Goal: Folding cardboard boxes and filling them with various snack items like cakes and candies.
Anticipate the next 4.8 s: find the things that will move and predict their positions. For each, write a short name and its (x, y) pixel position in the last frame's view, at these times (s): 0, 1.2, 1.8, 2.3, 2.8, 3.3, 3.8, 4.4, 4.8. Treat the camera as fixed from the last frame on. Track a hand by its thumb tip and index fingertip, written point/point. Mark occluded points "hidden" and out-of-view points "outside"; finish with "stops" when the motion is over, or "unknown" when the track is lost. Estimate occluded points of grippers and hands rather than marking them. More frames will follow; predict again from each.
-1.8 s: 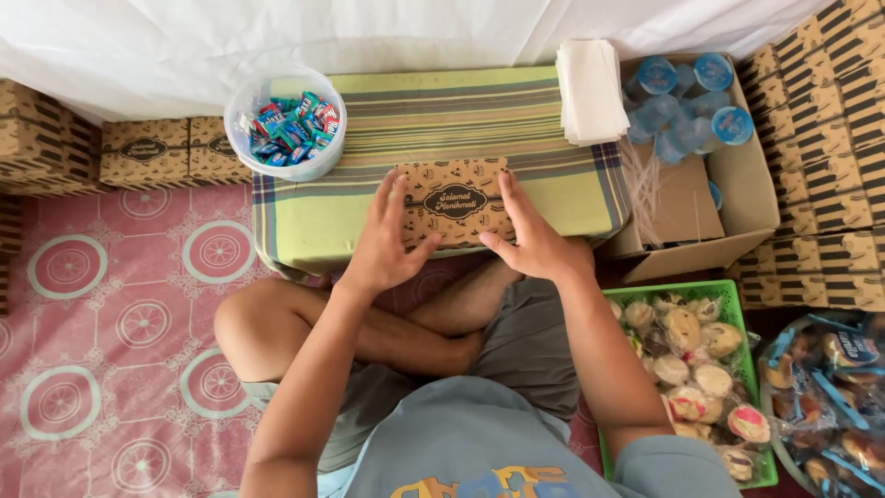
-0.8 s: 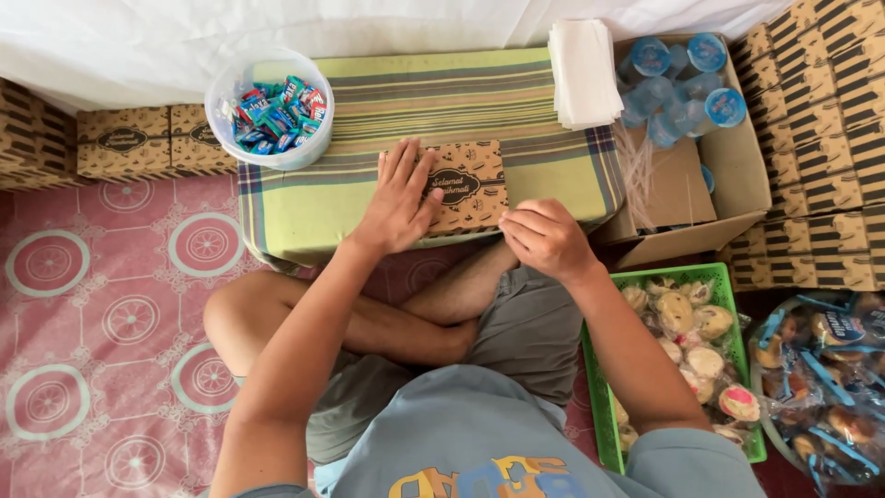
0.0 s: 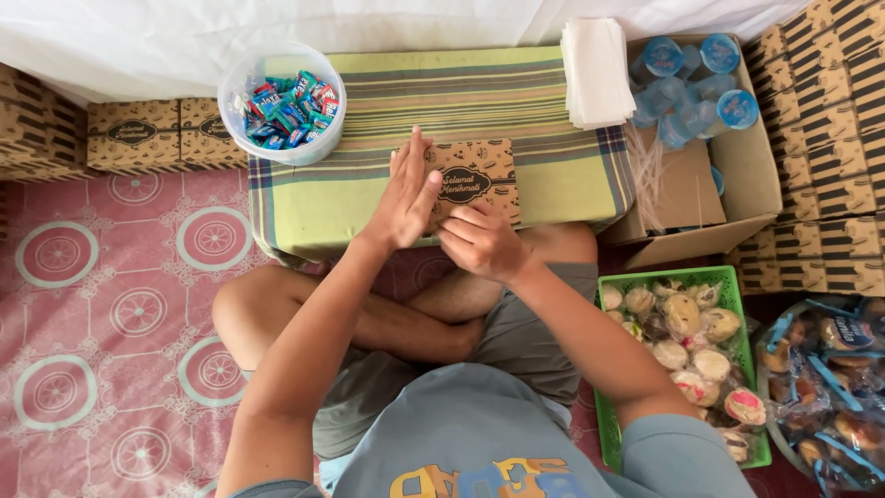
brown printed cardboard snack box: (460, 187) (458, 196) (456, 197) (453, 197) (452, 195) (454, 193) (451, 192) (403, 237) (276, 254)
left hand: (434, 173)/(415, 129) (465, 203)/(401, 154) (459, 200)/(398, 158) (464, 201)/(400, 157) (456, 197)/(386, 149) (474, 212)/(450, 148) (416, 163)/(391, 143) (380, 293)/(361, 267) (278, 293)/(262, 286)
right hand: (435, 227)/(436, 231) (494, 151)/(491, 151) (461, 151)/(461, 159) (403, 149)/(409, 157) (404, 143)/(398, 143) (510, 184)/(514, 156) (494, 184)/(505, 148) (451, 226)/(467, 177) (398, 269)/(395, 221)

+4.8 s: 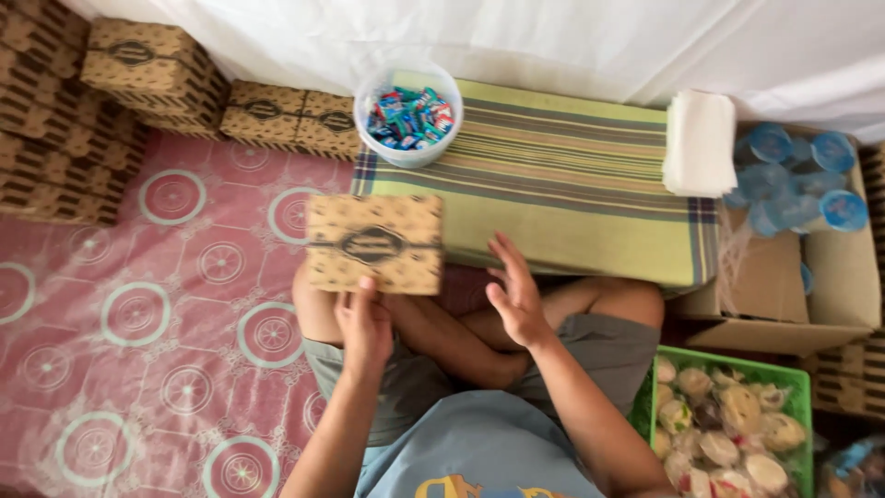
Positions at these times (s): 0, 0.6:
brown printed cardboard snack box: (375, 245) (226, 175)
left hand: (368, 280)/(356, 270) (224, 199)/(224, 198)
right hand: (485, 287)/(491, 242) (580, 315)/(595, 299)

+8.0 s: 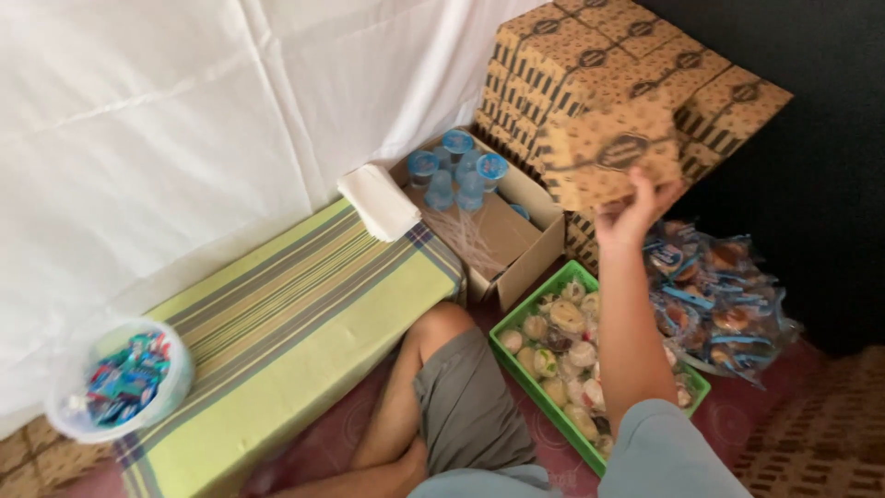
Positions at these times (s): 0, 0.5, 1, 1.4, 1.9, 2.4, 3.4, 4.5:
brown printed cardboard snack box: (614, 155) (359, 239) (316, 304) (316, 302) (312, 311) (301, 323) (296, 334) (298, 316)
right hand: (645, 165)/(668, 172) (391, 255)/(411, 239) (344, 297)/(374, 279) (364, 269)/(377, 263) (354, 301)/(353, 275) (352, 306)/(343, 282) (347, 333)/(314, 322) (308, 268)/(311, 248)

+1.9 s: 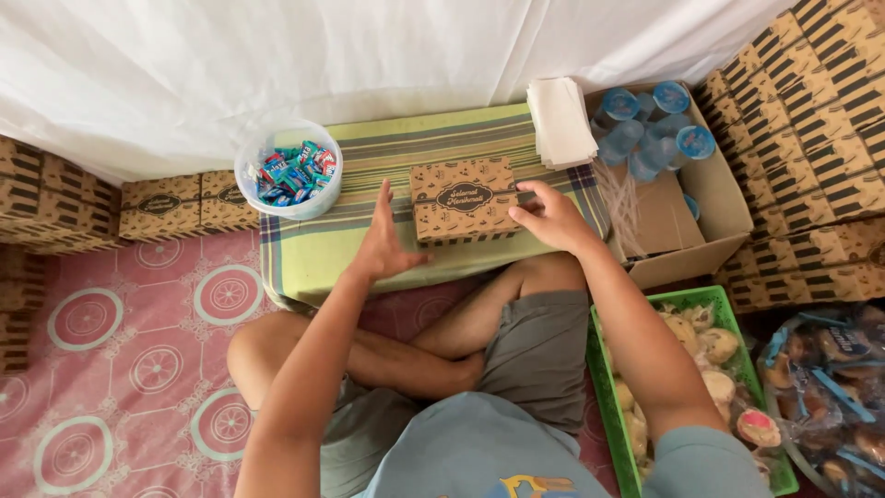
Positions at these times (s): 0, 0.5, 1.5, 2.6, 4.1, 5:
brown printed cardboard snack box: (465, 201) (452, 206) (446, 212) (447, 198) stops
left hand: (430, 256)/(384, 176) (434, 255)/(382, 171) (430, 261)/(377, 176) (400, 175)/(402, 180) (389, 151)/(388, 134) (423, 183)/(415, 168)
right hand: (511, 212)/(519, 188) (507, 215)/(506, 189) (495, 236)/(476, 209) (485, 160)/(494, 143) (506, 135)/(505, 120) (470, 178)/(467, 162)

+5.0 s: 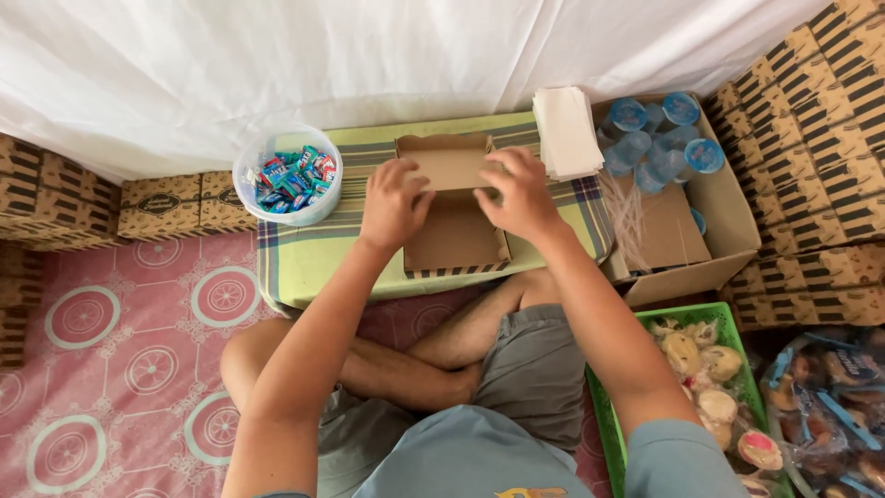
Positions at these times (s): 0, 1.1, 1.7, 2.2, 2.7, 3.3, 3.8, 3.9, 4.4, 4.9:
white paper napkin: hidden (576, 129) (548, 149) (465, 189) (453, 212) (462, 211) (446, 224) (444, 225) (459, 227) (455, 236)
white paper napkin: hidden (579, 123) (559, 139) (477, 176) (471, 201) (492, 192) (606, 89) (594, 109) (574, 134) (574, 134)
left hand: (431, 193)/(423, 177) (452, 278)/(437, 260) (498, 253)/(487, 230) (479, 192)/(498, 188) (487, 233)/(487, 207) (477, 264)/(478, 228) (461, 278)/(460, 240) (459, 279)/(458, 240) (470, 288)/(471, 249) (464, 265)/(432, 226)
right hand: (480, 190)/(478, 174) (588, 163)/(585, 158) (607, 157)/(598, 156) (501, 255)/(503, 241) (492, 246)/(510, 215) (539, 218)/(558, 189) (617, 131)/(635, 127) (611, 140)/(630, 135) (509, 219)/(505, 215) (473, 265)/(482, 261)

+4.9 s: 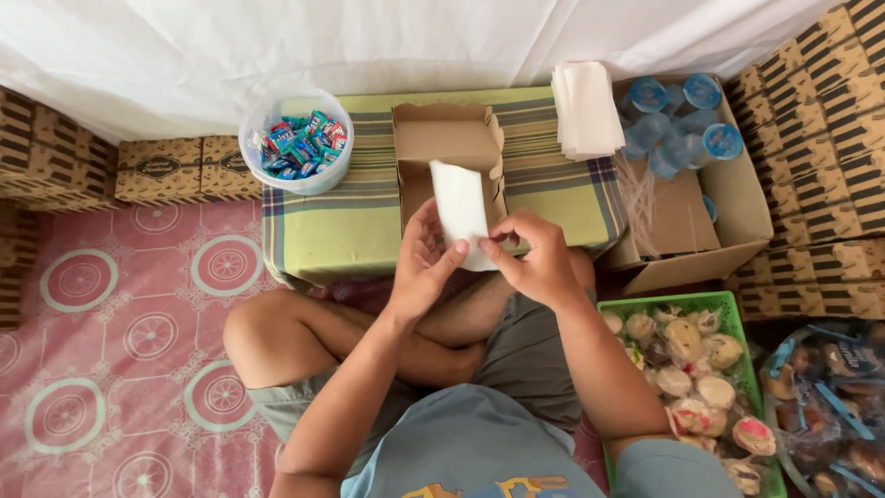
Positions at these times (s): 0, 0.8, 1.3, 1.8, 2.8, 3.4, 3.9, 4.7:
white paper napkin: (462, 214) (455, 250) (459, 249) (468, 262) (435, 261) (470, 266) (474, 273) (478, 270)
left hand: (470, 245)/(438, 204) (461, 255)/(475, 249) (457, 245)/(456, 238) (463, 252)/(461, 239) (425, 230)/(427, 231) (456, 260)/(454, 256) (466, 270)/(461, 261) (463, 254)/(465, 251)
right hand: (480, 244)/(489, 241) (471, 232)/(474, 217) (468, 240)/(468, 236) (470, 247)/(469, 248) (482, 280)/(479, 248) (475, 260)/(482, 219) (476, 236)/(475, 249) (478, 235)/(476, 243)

